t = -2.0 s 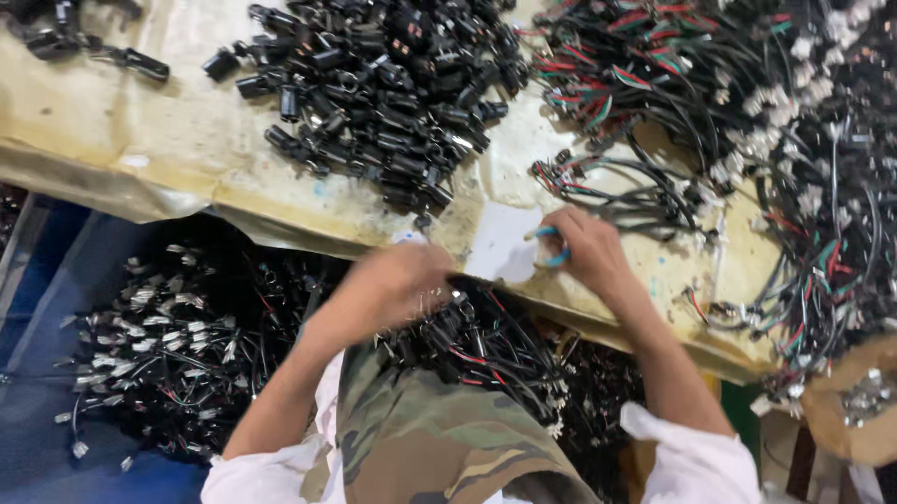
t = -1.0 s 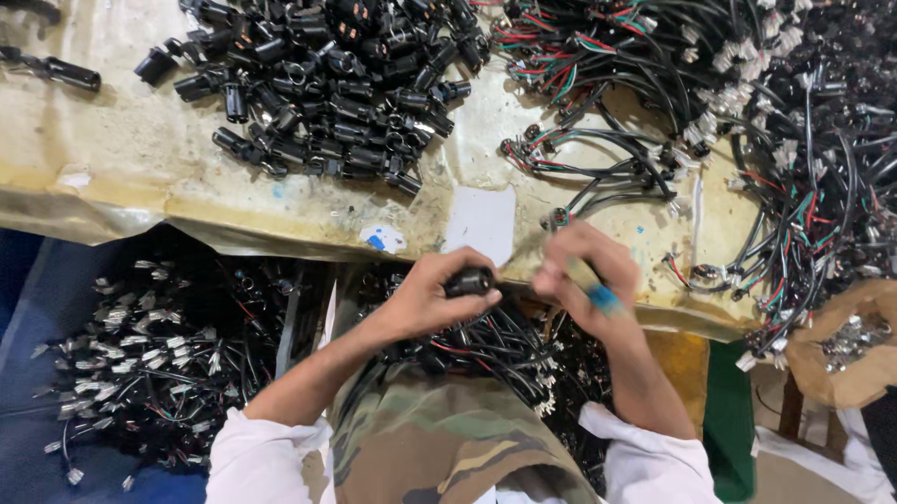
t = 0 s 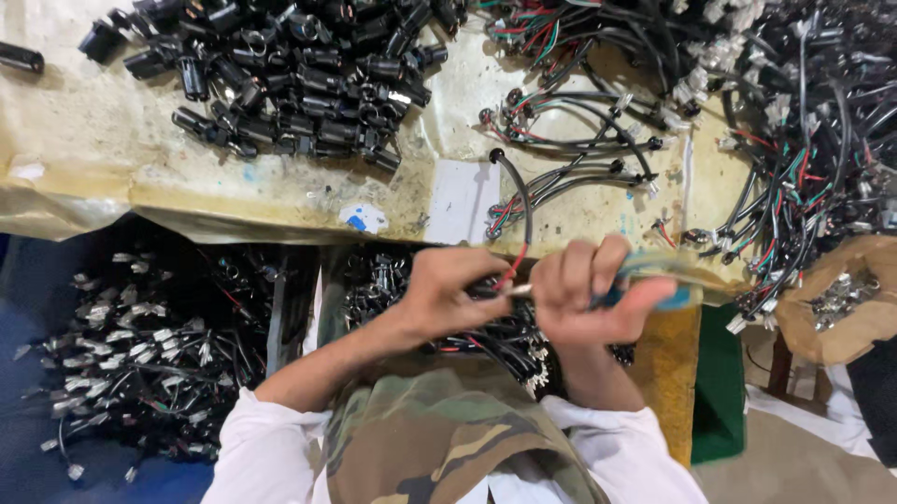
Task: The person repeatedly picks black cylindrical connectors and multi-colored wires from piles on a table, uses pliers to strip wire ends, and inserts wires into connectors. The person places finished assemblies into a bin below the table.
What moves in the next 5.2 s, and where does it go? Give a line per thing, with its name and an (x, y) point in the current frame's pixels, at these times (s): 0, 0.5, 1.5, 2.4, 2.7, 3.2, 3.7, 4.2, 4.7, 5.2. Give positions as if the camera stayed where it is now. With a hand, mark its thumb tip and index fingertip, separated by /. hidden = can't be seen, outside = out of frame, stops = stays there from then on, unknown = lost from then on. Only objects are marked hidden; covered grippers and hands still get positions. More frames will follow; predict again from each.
blue-handled pliers: (631, 284) (547, 175) (668, 406) outside (457, 208) (457, 185) (462, 197) (521, 247) (498, 237) (581, 281)
black cylindrical connector: (484, 288) (461, 322) hidden hidden hidden hidden hidden hidden hidden hidden
black cylindrical connector: hidden hidden hidden (391, 77) (401, 192) (432, 242) (425, 231) (454, 263) (453, 270) (479, 320)
black cable with colored wires: (524, 210) (528, 328) hidden hidden hidden hidden hidden hidden hidden hidden
black cable with colored wires: hidden hidden hidden hidden (488, 124) (486, 106) (483, 110) (468, 169) (438, 179) (461, 230)
left hand: (503, 300)/(501, 276) (487, 343)/(496, 338) (421, 139)/(418, 95) (411, 97)/(390, 61) (430, 210)/(404, 173) (454, 257)/(456, 233) (448, 248)/(451, 223) (477, 277)/(472, 260) (469, 291)/(456, 271) (493, 339)/(474, 316)
right hand: (662, 294)/(599, 288) (517, 182)/(544, 173) (655, 419)/(681, 414) outside (456, 217)/(460, 191) (457, 193)/(467, 180) (474, 205)/(467, 182) (474, 255)/(485, 240) (461, 261)/(466, 249) (627, 314)/(557, 300)

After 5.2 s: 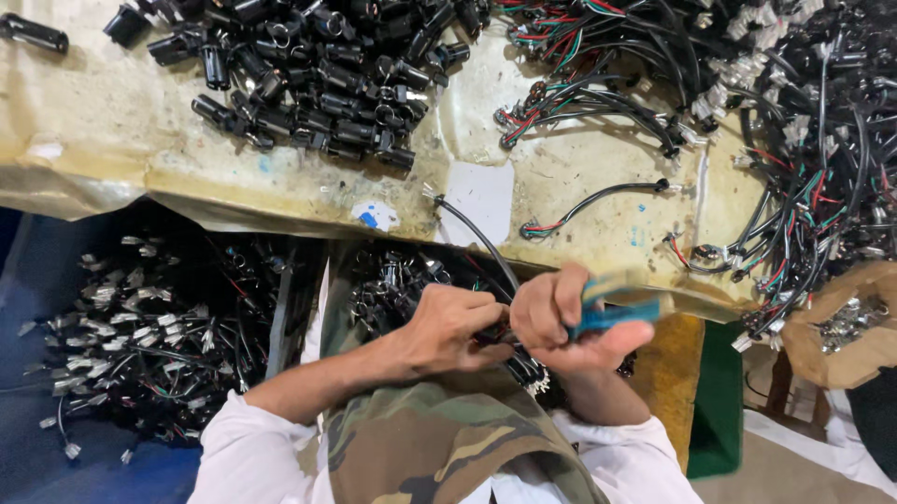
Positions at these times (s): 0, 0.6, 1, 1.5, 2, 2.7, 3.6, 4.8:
blue-handled pliers: (603, 308) (560, 240) (540, 224) (496, 211) (586, 248) (650, 340) (497, 193) (628, 325)
black cylindrical connector: (491, 332) (460, 306) hidden hidden hidden hidden hidden hidden
black cylindrical connector: hidden hidden (386, 141) (424, 153) (477, 235) (498, 334) hidden hidden
black cylindrical connector: hidden hidden hidden hidden (427, 173) (427, 173) (427, 173) (482, 310)
black cable with colored wires: (481, 241) (523, 377) hidden hidden hidden hidden hidden hidden
black cable with colored wires: (594, 197) (615, 196) (570, 194) (568, 174) (569, 173) (504, 247) (494, 344) hidden
black cable with colored wires: hidden hidden hidden hidden hidden hidden (545, 131) (492, 217)
left hand: (503, 352)/(486, 327) (446, 361)/(479, 324) (388, 168)/(398, 144) (446, 171)/(427, 121) (503, 267)/(498, 236) (511, 340)/(501, 327) (425, 258)/(461, 236) (497, 313)/(498, 298)
right hand: (650, 349)/(576, 323) (563, 245)/(571, 225) (510, 223)/(522, 215) (487, 220)/(503, 210) (542, 238)/(561, 234) (663, 352)/(603, 348) (492, 198)/(497, 178) (567, 352)/(567, 319)

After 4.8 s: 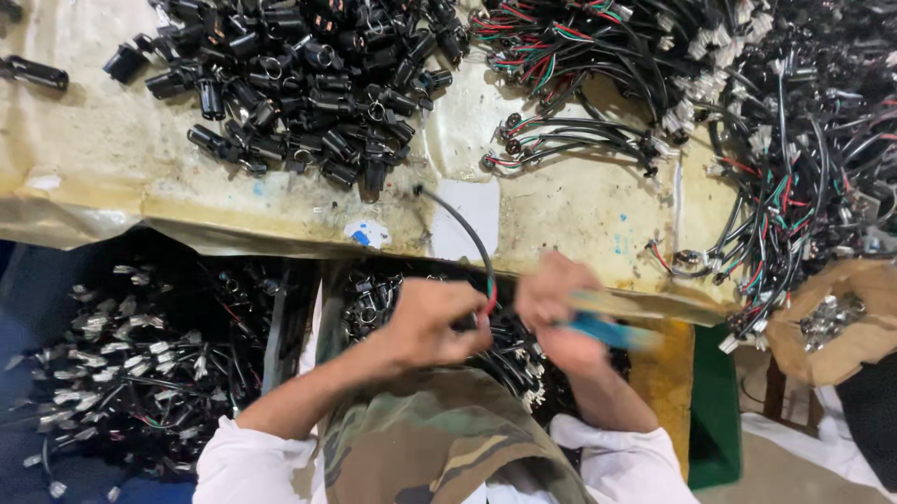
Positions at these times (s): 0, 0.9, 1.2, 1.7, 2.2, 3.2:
blue-handled pliers: (600, 322) (477, 207) (483, 214) (531, 209) (503, 322) (597, 309)
black cylindrical connector: hidden (366, 172) (387, 169) (443, 232) (464, 321) (485, 355)
black cable with colored wires: (469, 231) (476, 339) (476, 339) (476, 339) hidden hidden
black cable with colored wires: hidden (562, 158) (569, 164) (555, 167) (470, 234) (491, 259)
left hand: (482, 323)/(481, 308) (415, 225)/(399, 191) (399, 182)/(383, 155) (455, 248)/(449, 216) (477, 353)/(478, 330) (504, 372)/(494, 354)
right hand: (544, 352)/(544, 321) (489, 217)/(490, 193) (487, 218)/(494, 193) (501, 217)/(516, 207) (483, 343)/(487, 316) (606, 313)/(565, 338)

